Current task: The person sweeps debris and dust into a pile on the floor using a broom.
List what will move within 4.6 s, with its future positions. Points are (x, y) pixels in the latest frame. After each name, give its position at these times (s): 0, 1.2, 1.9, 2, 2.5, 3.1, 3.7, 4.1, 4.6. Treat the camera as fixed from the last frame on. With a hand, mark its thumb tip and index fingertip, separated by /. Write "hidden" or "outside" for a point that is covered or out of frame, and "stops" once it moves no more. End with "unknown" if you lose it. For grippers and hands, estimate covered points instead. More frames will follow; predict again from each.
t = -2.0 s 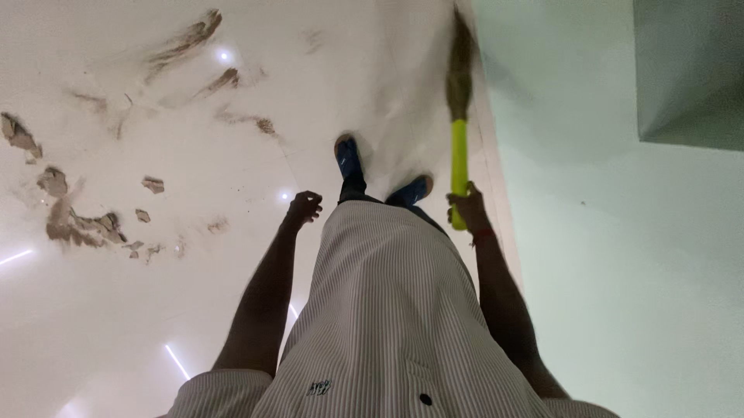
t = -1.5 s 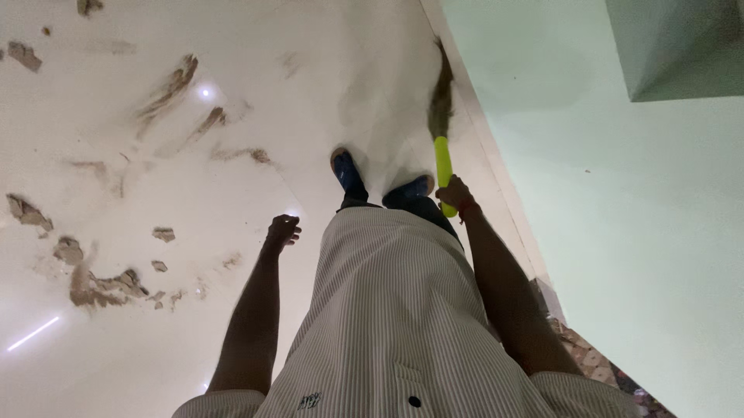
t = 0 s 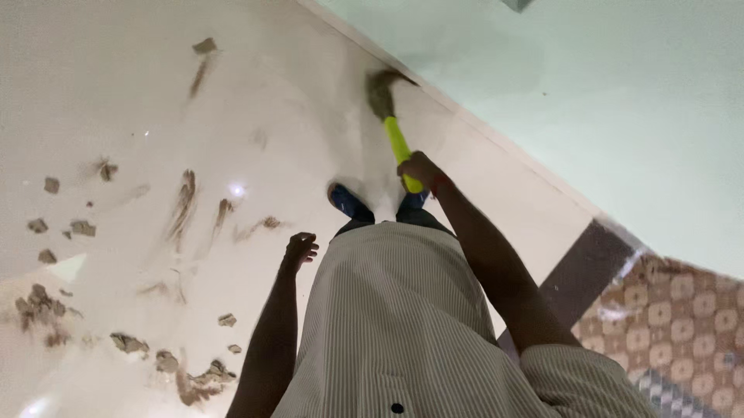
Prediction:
grass broom with neon yellow handle: (391, 121) (350, 174) (252, 164) (271, 136) (361, 94) (252, 165) (208, 116) (312, 62) (326, 65)
left hand: (316, 234)/(317, 234) (326, 265)/(328, 266) (301, 250)/(306, 256) (294, 233)/(297, 239) (309, 232)/(314, 238) (334, 244)/(339, 247) (278, 204)/(282, 208) (286, 210)/(291, 215) (281, 208)/(286, 211)
right hand: (398, 171)/(401, 172) (381, 215)/(388, 208) (334, 208)/(327, 180) (345, 198)/(342, 166) (384, 143)/(385, 137) (301, 174)/(300, 167) (296, 132)/(302, 126) (372, 113)/(376, 108) (361, 106)/(367, 96)

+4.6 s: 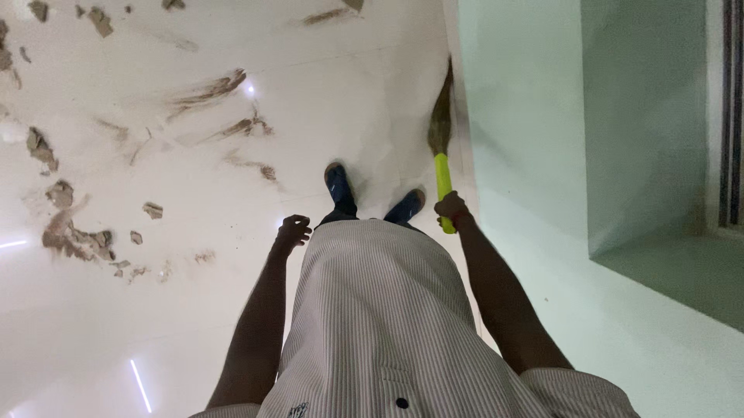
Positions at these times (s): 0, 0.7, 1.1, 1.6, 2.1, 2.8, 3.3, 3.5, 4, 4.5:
grass broom with neon yellow handle: (441, 154) (317, 158) (370, 143) (367, 174) (298, 159) (441, 163) (423, 154) (403, 141) (416, 98) (471, 101)
left hand: (311, 217)/(310, 219) (306, 257)/(307, 261) (303, 224)/(304, 226) (304, 255)/(305, 259) (298, 239)/(299, 241) (296, 172)/(295, 174) (308, 187)/(305, 191) (316, 198)/(313, 201) (340, 197)/(336, 201) (333, 182)/(332, 184)
right hand: (436, 205)/(445, 201) (363, 206)/(361, 197) (410, 219)/(410, 199) (389, 218)/(400, 210) (350, 210)/(350, 192) (421, 233)/(443, 217) (412, 199)/(422, 196) (400, 187)/(407, 180) (448, 177)/(450, 147) (465, 159)/(471, 150)

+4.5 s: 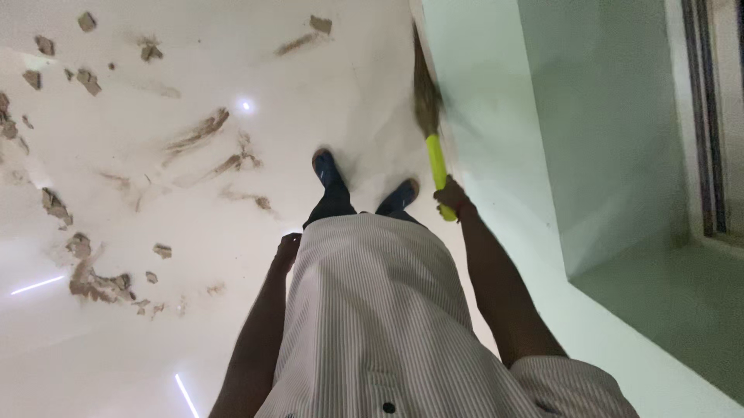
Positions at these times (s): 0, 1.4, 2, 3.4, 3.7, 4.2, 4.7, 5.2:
grass broom with neon yellow handle: (431, 136) (388, 139) (265, 139) (385, 91) (333, 97) (345, 74) (393, 120) (283, 110)
flat rectangular brown debris chunk: (321, 24) (321, 24) (321, 24) (321, 24) (268, 1) (248, 24) stops
left hand: (305, 232)/(306, 233) (281, 200)/(282, 204) (256, 218)/(260, 221) (253, 206)/(256, 213) (273, 213)/(276, 219) (264, 168)/(267, 170) (266, 194)/(268, 199) (258, 171)/(260, 174)
right hand: (432, 195)/(439, 182) (384, 184)/(399, 177) (293, 178)/(299, 163) (391, 148)/(400, 140) (360, 152)/(362, 142) (380, 166)/(394, 140) (392, 179)/(402, 168) (311, 169)/(323, 150)

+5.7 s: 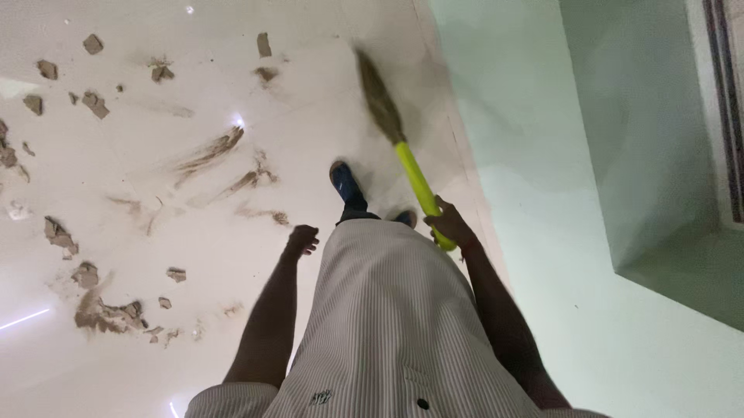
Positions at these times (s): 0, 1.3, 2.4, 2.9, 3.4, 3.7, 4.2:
grass broom with neon yellow handle: (401, 145) (320, 165) (414, 113) (385, 83) (465, 46) (416, 69) (311, 54)
left hand: (321, 228)/(320, 233) (300, 228)/(300, 231) (331, 215)/(328, 224) (350, 185)/(349, 191) (354, 187)/(351, 189) (354, 192)/(350, 196) (337, 116)/(334, 118)
right hand: (425, 223)/(430, 200) (379, 222)/(374, 194) (421, 162)/(431, 140) (441, 145)/(431, 117) (475, 116)/(480, 95) (437, 122)/(437, 110) (383, 108)/(380, 95)

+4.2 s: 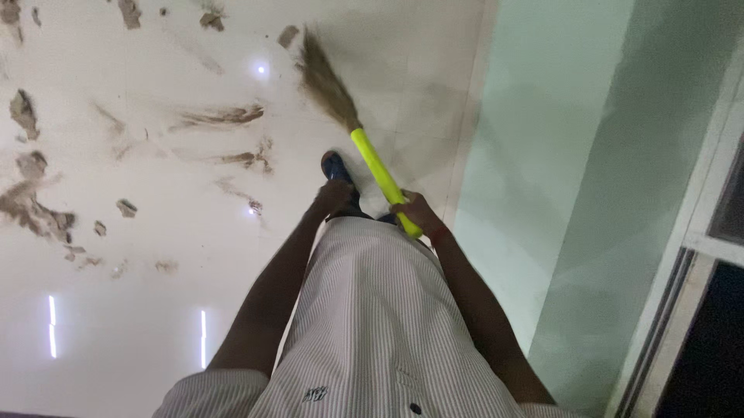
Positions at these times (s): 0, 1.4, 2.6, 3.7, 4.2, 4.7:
grass broom with neon yellow handle: (357, 132) (453, 130) (302, 123) (360, 130) (294, 109) (416, 80)
left hand: (351, 191)/(348, 188) (472, 203)/(454, 197) (354, 184)/(340, 184) (388, 177)/(390, 180) (357, 169)/(348, 169) (421, 162)/(418, 162)
right hand: (393, 212)/(396, 194) (447, 175)/(444, 180) (327, 184)/(327, 175) (364, 174)/(368, 171) (327, 168)/(326, 149) (400, 140)/(406, 133)

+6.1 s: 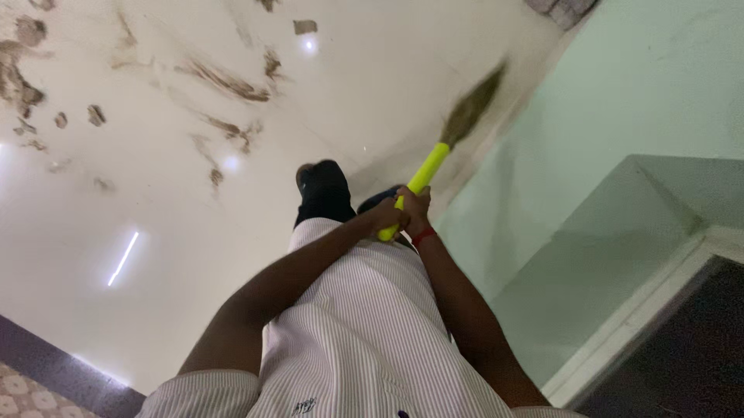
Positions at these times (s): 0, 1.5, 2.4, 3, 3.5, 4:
grass broom with neon yellow handle: (443, 146) (454, 115) (400, 96) (503, 74) (441, 97) (340, 59)
left hand: (402, 223)/(400, 211) (445, 180)/(438, 180) (422, 166)/(420, 166) (451, 154)/(445, 155) (431, 155)/(429, 156) (380, 114)/(379, 118)
right hand: (399, 191)/(411, 187) (429, 160)/(435, 159) (396, 143)/(400, 139) (450, 117)/(462, 121) (416, 129)/(422, 131) (350, 111)/(356, 105)

